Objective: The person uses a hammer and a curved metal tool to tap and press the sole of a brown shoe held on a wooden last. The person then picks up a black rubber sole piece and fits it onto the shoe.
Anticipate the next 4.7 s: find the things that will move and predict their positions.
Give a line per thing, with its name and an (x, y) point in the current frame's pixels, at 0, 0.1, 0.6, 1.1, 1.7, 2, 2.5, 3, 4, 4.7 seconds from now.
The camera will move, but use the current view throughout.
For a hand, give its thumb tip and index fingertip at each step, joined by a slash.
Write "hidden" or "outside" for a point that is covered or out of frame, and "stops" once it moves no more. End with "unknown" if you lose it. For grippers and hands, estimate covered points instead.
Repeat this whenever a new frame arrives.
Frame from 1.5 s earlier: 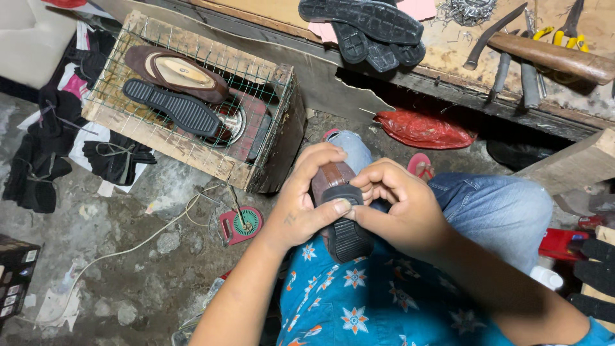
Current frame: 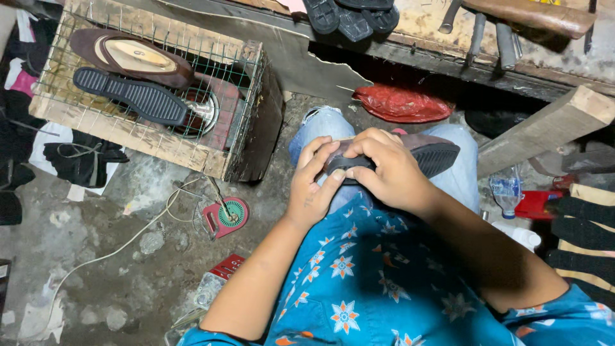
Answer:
left hand: (341, 174)/(336, 146) (340, 173)/(336, 147) (338, 168)/(338, 150) (336, 167)/(338, 149) (349, 170)/(345, 151) (348, 165)/(344, 148) (347, 163)/(342, 146) (345, 165)/(339, 146) (355, 166)/(346, 145) (391, 174)/(383, 136)
right hand: (350, 174)/(351, 156) (348, 172)/(352, 156) (346, 170)/(359, 150) (372, 185)/(379, 151) (359, 173)/(367, 161) (384, 176)/(390, 146) (384, 171)/(392, 165) (381, 167)/(396, 146) (369, 166)/(378, 139) (405, 173)/(412, 164)

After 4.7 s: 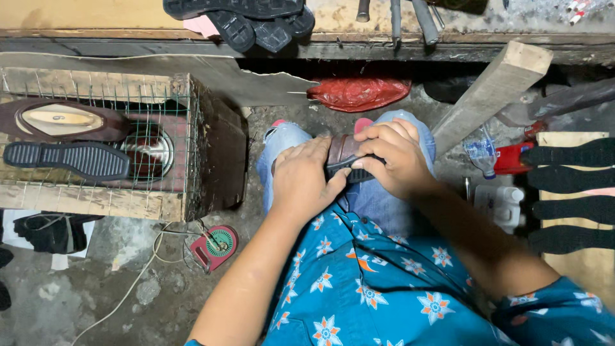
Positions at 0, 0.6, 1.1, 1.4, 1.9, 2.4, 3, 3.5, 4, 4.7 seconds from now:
brown shoe with black rubber sole: (341, 159) (342, 159) (343, 161) (347, 163) (347, 168) (343, 171) (313, 150) (322, 177) (323, 179) (328, 183)
left hand: (344, 172)/(327, 136) (343, 169)/(327, 140) (342, 174)/(329, 144) (342, 180)/(331, 142) (379, 179)/(376, 148) (362, 188)/(358, 151) (301, 157)/(283, 122) (303, 194)/(291, 170) (333, 177)/(325, 171) (332, 183)/(336, 166)
right hand: (358, 167)/(362, 157) (371, 164)/(375, 139) (369, 165)/(383, 146) (388, 169)/(396, 146) (385, 167)/(402, 138) (383, 176)/(391, 162) (359, 211)/(372, 133) (353, 193)/(347, 160) (345, 178)/(353, 169) (364, 192)/(366, 166)

